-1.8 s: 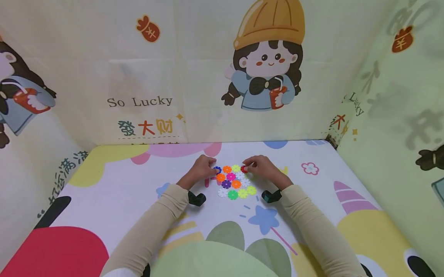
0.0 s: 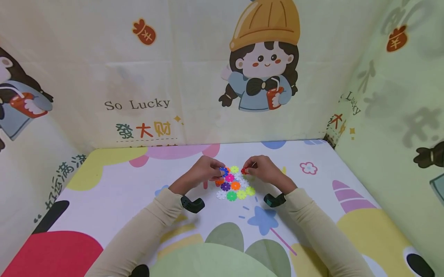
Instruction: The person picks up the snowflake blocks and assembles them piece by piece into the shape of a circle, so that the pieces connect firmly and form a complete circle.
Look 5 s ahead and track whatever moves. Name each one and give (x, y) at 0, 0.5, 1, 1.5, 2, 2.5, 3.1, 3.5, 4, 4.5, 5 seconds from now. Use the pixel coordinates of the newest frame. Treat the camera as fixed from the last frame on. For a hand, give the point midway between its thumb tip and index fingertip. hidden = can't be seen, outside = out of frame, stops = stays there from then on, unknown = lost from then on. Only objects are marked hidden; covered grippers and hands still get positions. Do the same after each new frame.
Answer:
blue snowflake block: (224, 172) (225, 176) (226, 176) (227, 175) (226, 179) (226, 178) (223, 180) (226, 183) (224, 184) (225, 189) (224, 192)
red snowflake block: (245, 171) (240, 170) (235, 175) (234, 175) (232, 177) (232, 176) (225, 175) (228, 179) hidden hidden hidden
white snowflake block: (244, 184) (244, 184) (244, 184) (244, 184) (244, 184) (244, 184) (244, 184) (244, 184) (245, 182) (246, 177) (242, 175)
left hand: (225, 172) (225, 174) (227, 174) (228, 173) (227, 178) (232, 181) (229, 181) (232, 183) stops
right hand: (245, 172) (240, 170) (237, 175) (236, 178) (234, 181) (234, 179) (242, 180) (244, 184) (244, 184) (244, 178) (242, 174)

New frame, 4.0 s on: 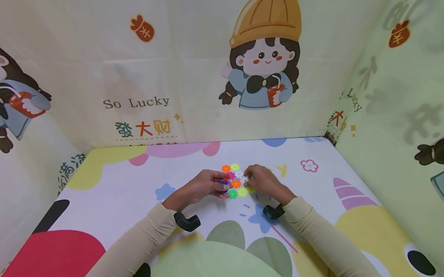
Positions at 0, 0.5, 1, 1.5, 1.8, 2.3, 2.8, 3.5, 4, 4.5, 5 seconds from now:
blue snowflake block: (225, 183) (226, 188) (225, 191) (226, 190) (226, 191) (224, 189) (224, 189) (223, 189) (213, 184) stops
white snowflake block: (246, 181) (246, 176) (243, 173) (236, 177) (235, 177) (235, 174) (234, 174) (229, 174) (222, 172) stops
left hand: (229, 182) (230, 182) (231, 184) (232, 187) (232, 189) (232, 184) (233, 184) (229, 183) (221, 174) stops
right hand: (244, 183) (245, 176) (243, 173) (237, 175) (235, 175) (234, 173) (235, 173) (240, 175) (243, 190) (242, 195) (243, 196)

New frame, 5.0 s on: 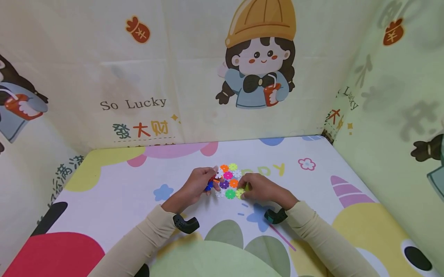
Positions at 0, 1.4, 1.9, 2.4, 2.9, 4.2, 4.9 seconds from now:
blue snowflake block: (209, 185) (213, 189) (214, 191) (214, 193) (213, 195) (207, 200) (208, 200)
red snowflake block: (214, 181) (219, 184) (219, 185) (219, 188) (218, 188) (211, 194) (212, 194)
white snowflake block: (219, 174) (224, 178) (225, 180) (225, 182) (224, 182) (216, 188) (216, 188)
yellow snowflake block: (241, 193) (233, 177) (232, 179) (232, 181) (230, 181) (221, 181) (222, 182)
left hand: (218, 172) (224, 177) (224, 179) stops
right hand: (240, 195) (237, 179) (237, 180) (236, 184) (234, 185) (248, 193) (242, 188)

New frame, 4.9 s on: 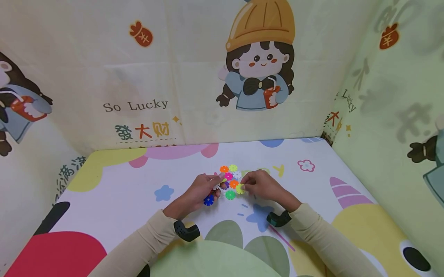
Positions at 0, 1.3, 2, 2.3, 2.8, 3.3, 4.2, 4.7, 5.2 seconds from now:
blue snowflake block: (209, 200) (212, 203) (210, 205) (208, 205) (207, 207) (209, 212) (205, 214) stops
red snowflake block: (212, 194) (216, 195) (214, 198) (212, 198) (210, 200) (209, 204) stops
white snowflake block: (216, 189) (220, 190) (218, 192) (215, 191) (213, 192) (211, 195) stops
yellow snowflake block: (223, 182) (226, 184) (223, 186) (222, 188) (219, 188) (215, 187) (214, 191) stops
yellow snowflake block: (241, 189) (233, 180) (229, 182) (228, 184) (226, 184) (221, 183) (221, 187) stops
right hand: (242, 189) (236, 180) (233, 182) (232, 182) (237, 184) (236, 184) (234, 187) (235, 187) (238, 185)

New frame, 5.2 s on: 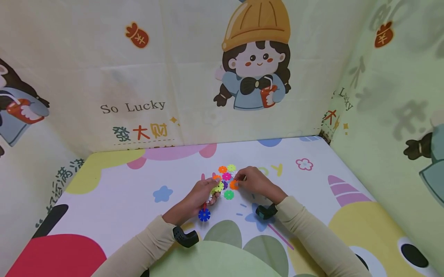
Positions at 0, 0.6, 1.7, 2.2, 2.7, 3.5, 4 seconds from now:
blue snowflake block: (204, 215) (205, 215) (205, 214) (208, 214) (210, 215) (218, 215) (218, 214)
orange snowflake block: (234, 185) (230, 182) (228, 184) (226, 184) (225, 182) (220, 178) (218, 178)
left hand: (220, 184) (219, 183) (220, 183) (220, 182) (220, 178) (213, 176) (219, 175)
right hand: (236, 184) (234, 183) (231, 187) (229, 188) (229, 185) (239, 175) (238, 171)

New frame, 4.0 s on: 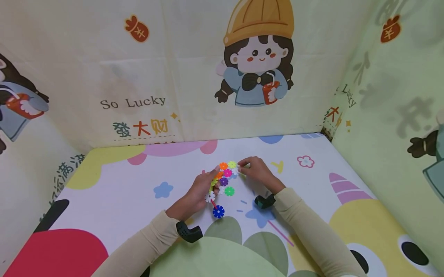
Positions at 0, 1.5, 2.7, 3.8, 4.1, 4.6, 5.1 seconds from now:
white snowflake block: (235, 172) (235, 171) (228, 175) stops
right hand: (238, 169) (236, 170) (229, 172) (228, 174) (232, 169) (237, 164) (235, 162)

